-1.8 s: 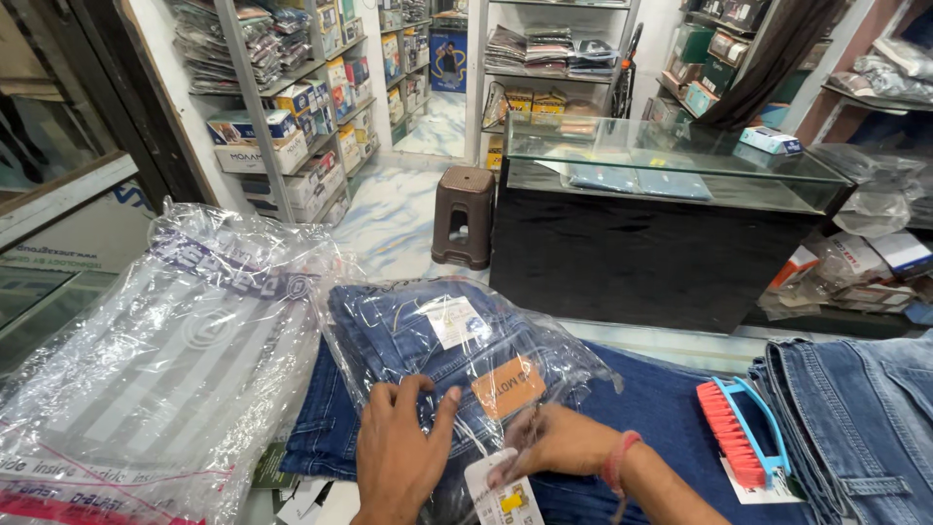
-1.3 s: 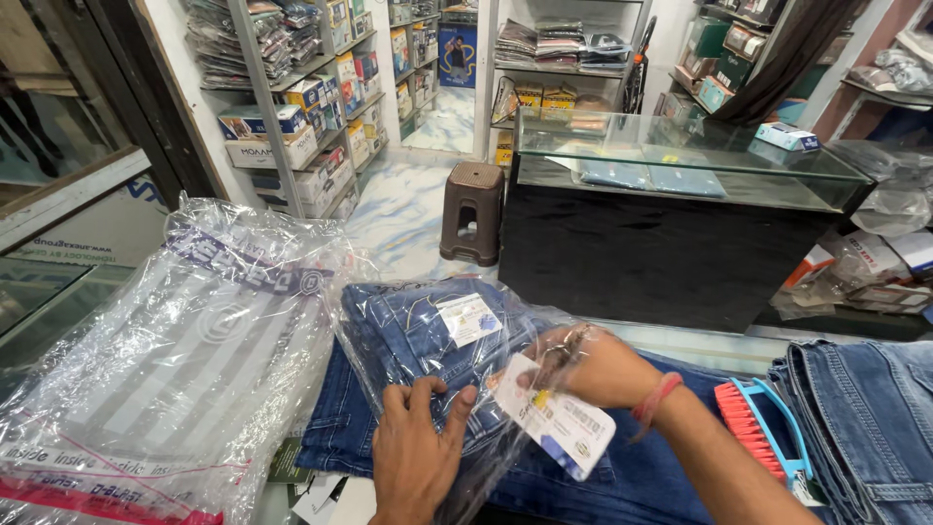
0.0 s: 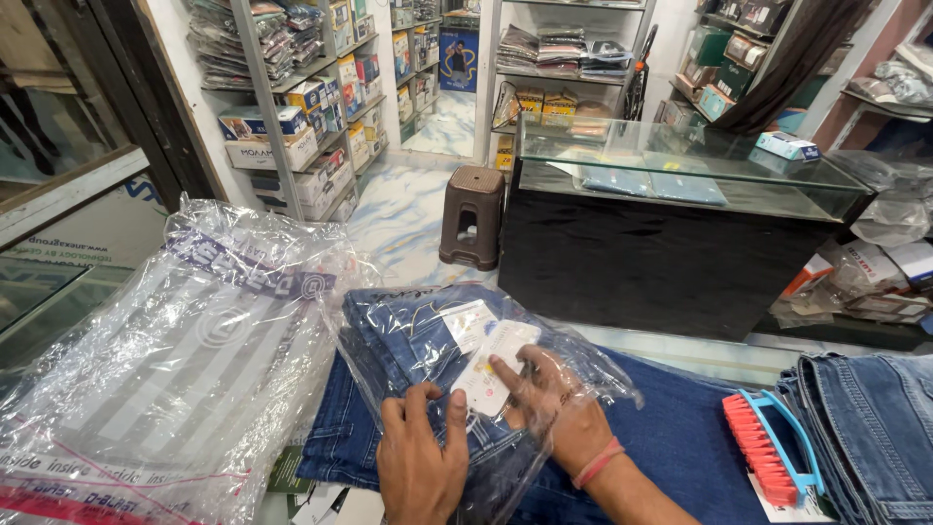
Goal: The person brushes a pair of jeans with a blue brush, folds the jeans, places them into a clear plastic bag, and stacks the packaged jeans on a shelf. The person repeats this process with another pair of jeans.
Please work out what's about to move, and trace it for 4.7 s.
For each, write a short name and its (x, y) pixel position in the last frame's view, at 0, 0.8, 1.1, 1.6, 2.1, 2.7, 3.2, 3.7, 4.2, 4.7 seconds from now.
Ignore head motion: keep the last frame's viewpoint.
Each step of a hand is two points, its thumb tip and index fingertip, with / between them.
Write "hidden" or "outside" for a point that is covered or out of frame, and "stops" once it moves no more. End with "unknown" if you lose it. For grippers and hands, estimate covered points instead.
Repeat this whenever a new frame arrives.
folded jeans in clear plastic bag: (452, 379) (458, 386) (456, 385) (459, 382) (456, 386) (460, 375) (497, 292) (542, 270) (542, 338) (535, 354)
left hand: (460, 397)/(435, 392) (472, 405)/(386, 404) (482, 414)/(385, 432) (478, 444)/(386, 436) (486, 440)/(400, 430) (466, 422)/(421, 371) (395, 347)/(429, 278) (486, 243)/(430, 234) (490, 210)/(469, 201) (417, 194)/(427, 225)
right hand: (507, 408)/(491, 358) (479, 403)/(481, 364) (543, 389)/(531, 378) (562, 300)/(578, 284) (496, 445)/(513, 383) (538, 418)/(523, 356) (490, 351)/(475, 289) (589, 218)/(595, 190) (642, 233)/(626, 223) (655, 220)/(656, 203)

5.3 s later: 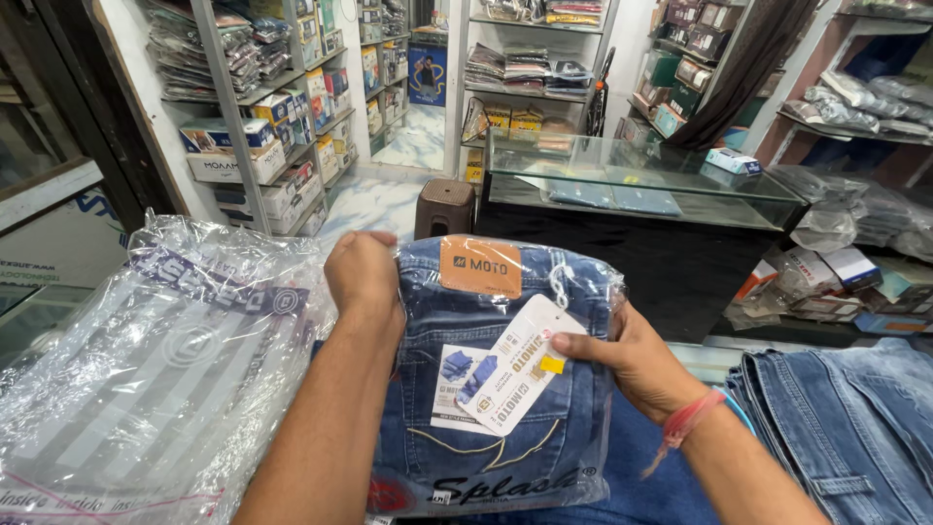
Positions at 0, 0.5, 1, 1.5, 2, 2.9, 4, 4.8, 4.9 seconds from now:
folded jeans in clear plastic bag: (499, 372) (507, 379) (488, 415) (484, 409) (488, 416) (671, 441) (907, 424) (894, 430) (888, 430)
left hand: (376, 247)/(390, 231) (458, 303)/(414, 310) (469, 353)/(402, 367) (467, 353)/(406, 366) (466, 357)/(407, 365) (626, 359)/(576, 345) (857, 350)/(800, 332) (867, 363)/(758, 324) (870, 366)/(758, 326)
right hand: (558, 344)/(560, 299) (550, 298)/(584, 293) (522, 362)/(557, 322) (521, 356)/(540, 325) (526, 354)/(544, 326) (697, 359)/(731, 316) (932, 353)/outside (893, 365)/(920, 329) (882, 369)/(897, 336)

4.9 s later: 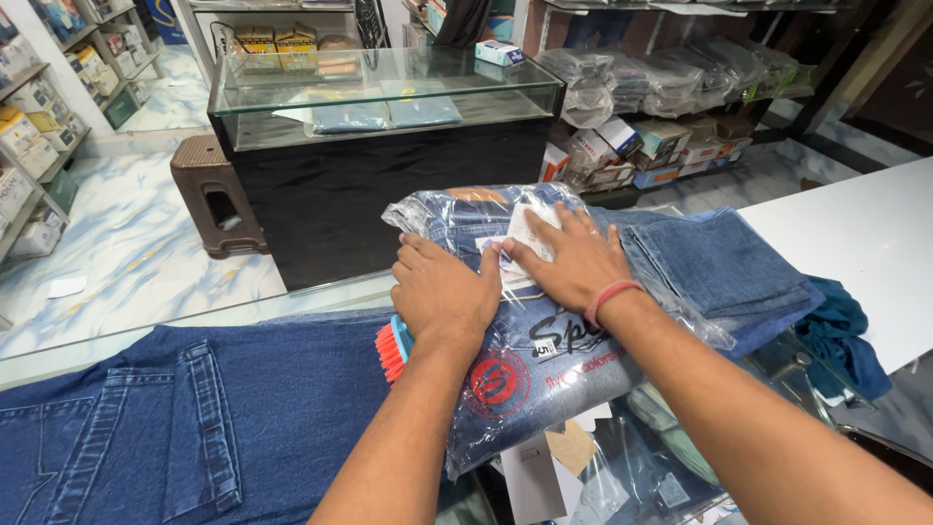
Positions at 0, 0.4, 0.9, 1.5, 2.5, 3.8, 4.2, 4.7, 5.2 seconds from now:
folded jeans in clear plastic bag: (528, 303) (564, 308) (549, 302) stops
blue brush with red bristles: (394, 347) (394, 347) (394, 339) (354, 384) (202, 396) (368, 346) (243, 419) (189, 394) (212, 411)
left hand: (498, 247)/(400, 235) (416, 257)/(367, 243) (315, 395)/(298, 366) (222, 439)/(207, 413) (171, 427)/(169, 372) (143, 437)/(151, 386) (135, 432)/(150, 378) (145, 432)/(153, 383) (134, 429)/(148, 378)
right hand: (512, 245)/(534, 205) (467, 256)/(463, 224) (351, 389)/(373, 319) (305, 432)/(379, 349) (173, 427)/(212, 356) (330, 367)/(376, 311) (200, 461)/(237, 380) (156, 434)/(183, 356) (174, 465)/(215, 377)

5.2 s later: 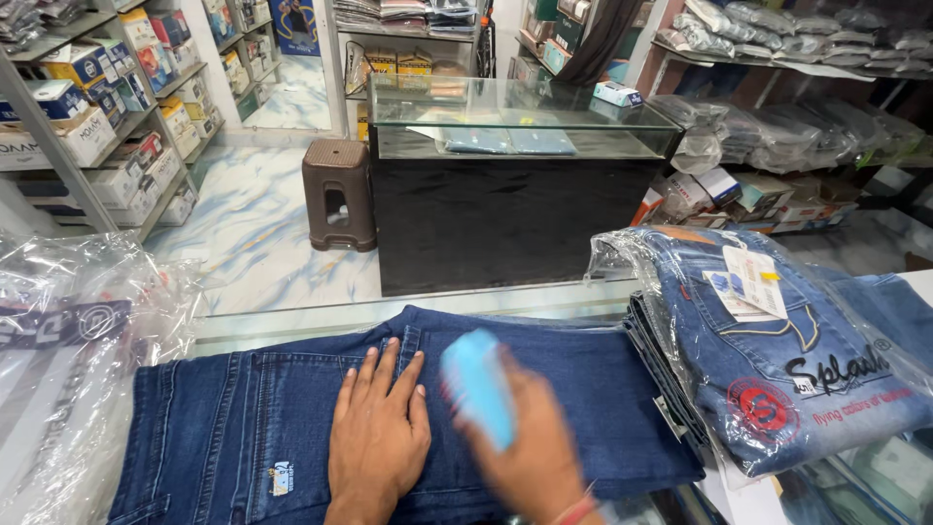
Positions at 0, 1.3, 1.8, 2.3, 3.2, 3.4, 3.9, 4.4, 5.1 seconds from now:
blue brush with red bristles: (478, 386) (480, 331) (425, 350) (419, 346) (422, 411) (402, 329) (349, 391) (320, 380) (205, 365)
left hand: (420, 390)/(418, 350) (416, 392)/(412, 362) (438, 447)/(376, 365) (439, 450)/(373, 369) (441, 449)/(355, 363) (441, 449)/(363, 362) (299, 428)/(270, 379) (269, 445)/(260, 392) (112, 440)/(144, 414)
right hand: (469, 425)/(507, 356) (470, 350)/(491, 299) (427, 380)/(428, 314) (421, 375)/(419, 307) (433, 444)/(422, 368) (411, 357)/(416, 293) (366, 424)/(347, 349) (337, 414)/(327, 342) (211, 394)/(209, 315)

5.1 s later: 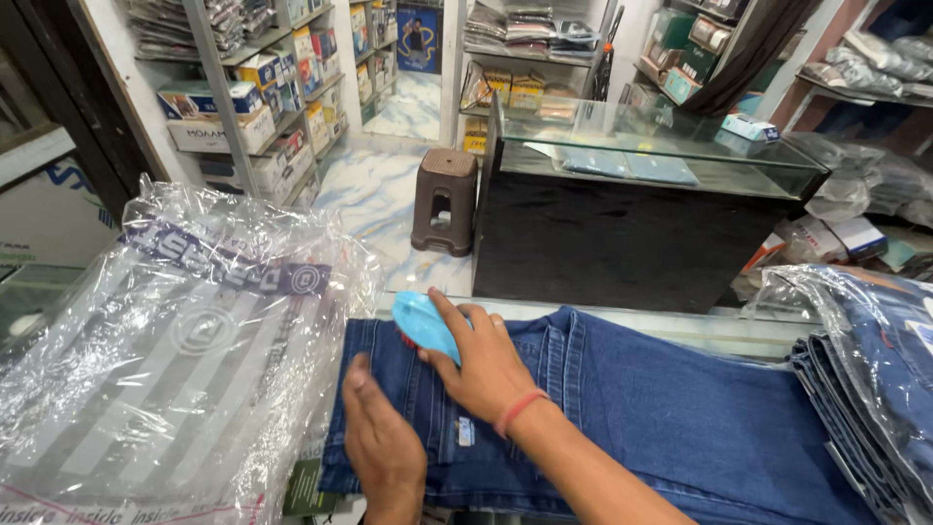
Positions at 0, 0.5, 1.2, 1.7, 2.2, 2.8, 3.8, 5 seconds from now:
blue brush with red bristles: (426, 327) (410, 311) (478, 362) (592, 332) (601, 376) (645, 388) (797, 413) (684, 386)
left hand: (356, 373)/(360, 358) (382, 381)/(368, 364) (451, 385)/(388, 362) (472, 394)/(431, 357) (585, 405)/(553, 361) (578, 407)/(564, 407) (637, 417)/(618, 371) (638, 409)/(618, 363)
right hand: (426, 353)/(435, 284) (412, 335)/(417, 272) (477, 397)/(495, 326) (587, 359)/(625, 302) (593, 400)/(629, 347) (632, 417)/(678, 367) (776, 434)/(830, 396) (671, 409)/(721, 359)

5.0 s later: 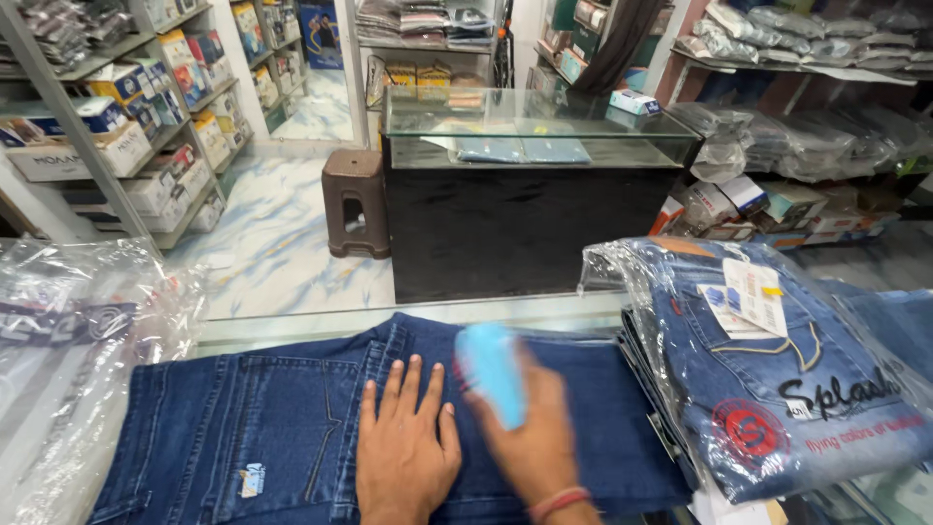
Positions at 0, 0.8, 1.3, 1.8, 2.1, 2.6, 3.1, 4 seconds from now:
blue brush with red bristles: (490, 373) (596, 388) (650, 343) (588, 354) (606, 385) (610, 403) stops
dark blue jeans: (379, 423) (379, 423) (390, 431) (380, 442) (376, 447) (378, 420) (236, 417) (235, 455)
left hand: (447, 406)/(433, 361) (600, 514)/(586, 457) (514, 406)/(511, 425) (568, 439)/(508, 383) (530, 408)/(518, 375) (450, 392)/(445, 348) (159, 398)/(158, 381) (246, 507)/(218, 456)
right hand: (477, 400)/(523, 340) (586, 410)/(614, 352) (644, 359)/(695, 316) (574, 371)/(620, 335) (586, 410)/(633, 361) (530, 379)/(539, 347) (292, 397)/(344, 322) (312, 452)/(401, 418)

